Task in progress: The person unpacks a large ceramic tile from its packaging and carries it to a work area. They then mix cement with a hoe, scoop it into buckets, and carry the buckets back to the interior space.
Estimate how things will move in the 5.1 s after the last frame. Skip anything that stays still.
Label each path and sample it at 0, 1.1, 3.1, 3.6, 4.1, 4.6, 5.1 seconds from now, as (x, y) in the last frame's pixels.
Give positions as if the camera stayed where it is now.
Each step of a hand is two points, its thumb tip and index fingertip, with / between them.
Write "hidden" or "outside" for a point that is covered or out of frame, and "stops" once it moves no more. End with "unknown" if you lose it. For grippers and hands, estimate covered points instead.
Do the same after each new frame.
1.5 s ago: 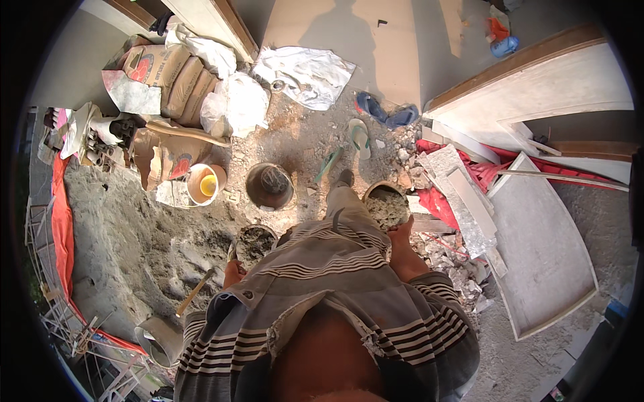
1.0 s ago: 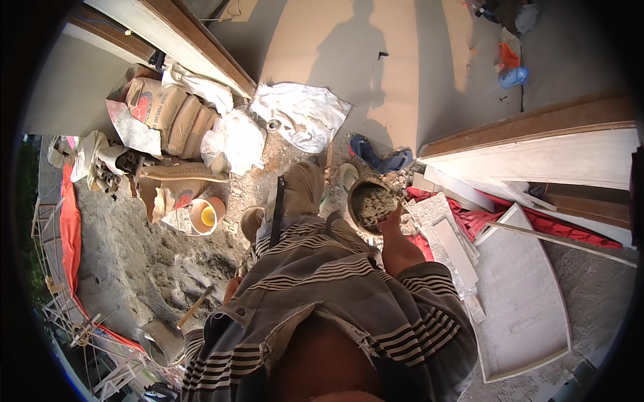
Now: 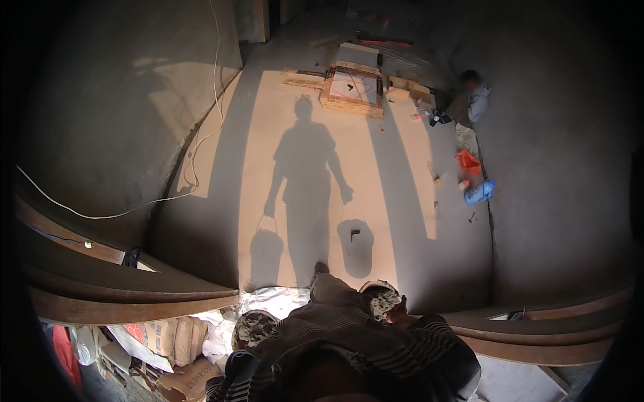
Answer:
dark cement bucket with pale handle: (256, 329) (232, 158) (270, 34) (284, 20) (298, 13) (308, 5) (314, 4)
light-rimmed cement bucket: (380, 300) (330, 140) (314, 33) (322, 24) (332, 15) (339, 10) (343, 5)
left hand: (251, 328)/(251, 330) (219, 165)/(218, 165) (263, 33)/(264, 34) (278, 19)/(278, 19) (293, 12)/(292, 12) (303, 4)/(302, 3) (309, 3)/(308, 3)
right hand: (408, 300)/(397, 308) (352, 134)/(343, 140) (324, 31)/(319, 32) (331, 23)/(326, 24) (340, 13)/(337, 14) (345, 9)/(342, 10) (350, 3)/(347, 3)

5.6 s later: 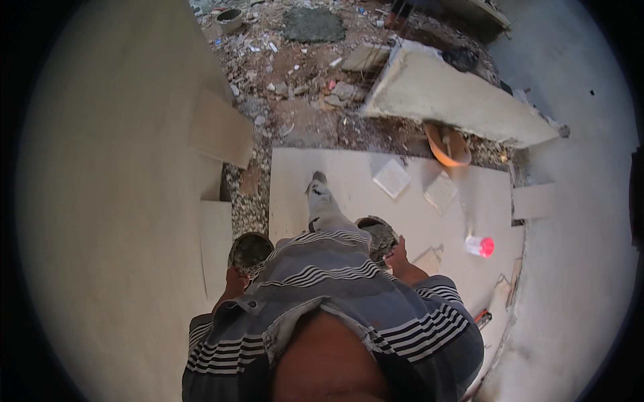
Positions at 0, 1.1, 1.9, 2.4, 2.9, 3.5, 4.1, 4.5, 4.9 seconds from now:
dark cement bucket with pale handle: (251, 253) (248, 131) (274, 76) (309, 43) (327, 39) stops
light-rimmed cement bucket: (376, 238) (319, 73) (334, 27) (380, 45) (385, 48) stops
left hand: (239, 264)/(239, 268) (239, 143)/(236, 145) (262, 76)/(263, 76) (302, 42)/(301, 42) (321, 36)/(321, 37) (285, 50)/(286, 54) (252, 71)/(251, 77) (284, 55)/(281, 60) (309, 73)/(305, 81)
right hand: (403, 235)/(397, 248) (324, 61)/(323, 73) (341, 23)/(343, 28) (383, 43)/(385, 49) (386, 48)/(388, 52) (329, 44)/(329, 51) (320, 63)/(324, 68) (351, 97)/(349, 101) (376, 161)/(376, 162)

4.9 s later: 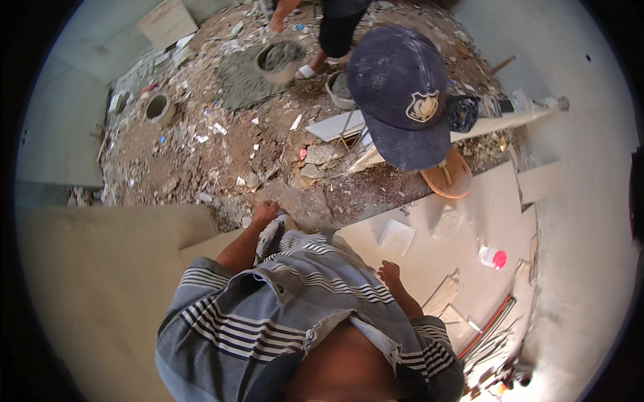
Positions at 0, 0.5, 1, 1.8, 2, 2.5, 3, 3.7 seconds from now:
left hand: (275, 202)/(276, 209) (277, 217)/(273, 222) (254, 214)/(251, 219) (334, 239)/(323, 238) (354, 268)/(351, 262) (285, 244)/(278, 245) (229, 255)/(233, 257) (82, 290)/(75, 295)
right hand: (379, 264)/(379, 264) (370, 262)/(371, 259) (354, 261)/(358, 257) (331, 318)/(326, 318) (336, 338)/(333, 339) (367, 318)/(366, 317) (379, 284)/(379, 284) (305, 219)/(309, 218)

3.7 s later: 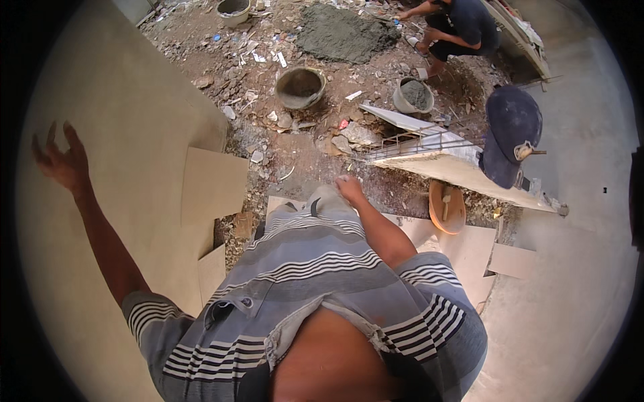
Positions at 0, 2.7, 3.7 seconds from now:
dark cement bucket with pale handle: (300, 89) (303, 99) (384, 251)
left hand: (66, 122)/(54, 124) (72, 128)/(49, 133) (251, 199)/(244, 193)
right hand: (336, 180)/(338, 182) (320, 114)/(316, 120) (392, 244)/(384, 247)

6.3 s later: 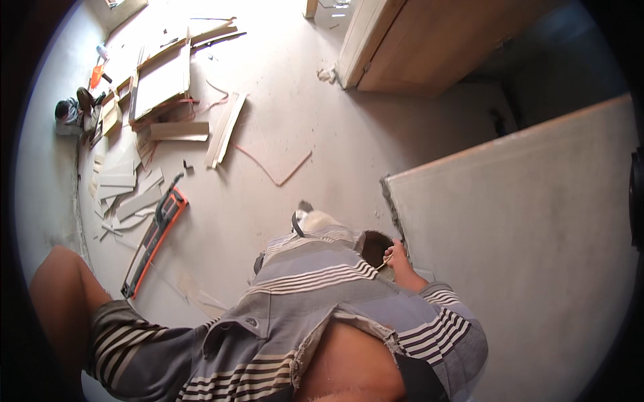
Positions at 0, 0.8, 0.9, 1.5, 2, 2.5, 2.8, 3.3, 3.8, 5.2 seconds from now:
dark cement bucket with pale handle: (374, 250) (334, 83) (326, 69) (313, 25) outside outside outside outside outside outside
left hand: (210, 326)/(204, 235) outside outside outside outside outside outside outside outside outside
right hand: (395, 241)/(392, 248) (361, 82)/(358, 88) (350, 64)/(348, 69) (326, 17)/(326, 20) outside outside outside outside outside outside

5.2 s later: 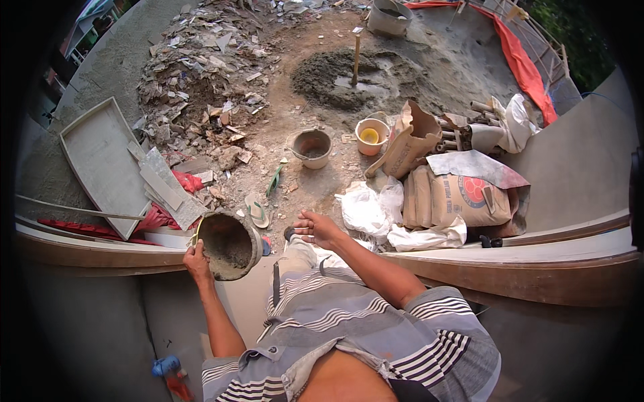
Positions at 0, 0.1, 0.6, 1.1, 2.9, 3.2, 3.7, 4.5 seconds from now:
dark cement bucket with pale handle: (226, 245) (218, 237) (210, 194) (213, 141) (249, 43) (264, 30) (299, 7) (328, 6)
left hand: (199, 240)/(203, 249) (193, 232)/(196, 241) (187, 193)/(189, 197) (188, 130)/(190, 135) (242, 35)/(241, 38) (259, 24)/(258, 26) (292, 2)/(291, 6) (322, 1)/(321, 4)
right hand: (303, 211)/(299, 218) (311, 200)/(307, 208) (359, 174)/(360, 178) (330, 172)/(331, 176) (314, 35)/(312, 38) (324, 35)/(323, 38) (342, 30)/(341, 33) (385, 15)/(386, 19)

